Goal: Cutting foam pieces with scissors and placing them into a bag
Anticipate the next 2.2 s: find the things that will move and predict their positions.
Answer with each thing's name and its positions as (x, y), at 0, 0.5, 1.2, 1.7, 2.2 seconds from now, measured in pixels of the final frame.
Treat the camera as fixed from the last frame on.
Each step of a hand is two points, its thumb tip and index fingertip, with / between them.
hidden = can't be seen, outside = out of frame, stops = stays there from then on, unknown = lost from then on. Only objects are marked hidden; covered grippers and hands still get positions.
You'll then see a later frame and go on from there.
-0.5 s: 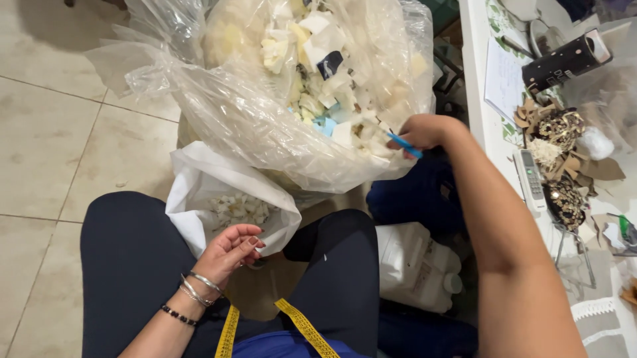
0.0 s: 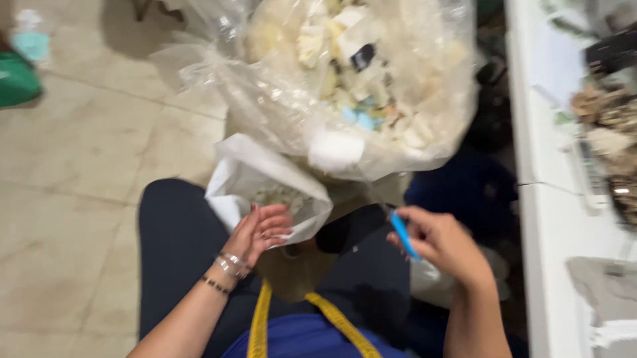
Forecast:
blue-handled scissors: (392, 217) (324, 254) (299, 243) (294, 250) (296, 236)
white foam piece: (335, 149) (267, 215) (266, 221) (265, 220) (260, 216)
left hand: (257, 205)/(283, 209) (271, 217)/(260, 200) (274, 220)/(265, 208) (269, 218)/(253, 212) (266, 215)/(259, 204)
right hand: (397, 240)/(392, 213) (329, 277)/(328, 256) (295, 261)/(299, 251) (287, 272)/(289, 256) (288, 255)/(294, 252)

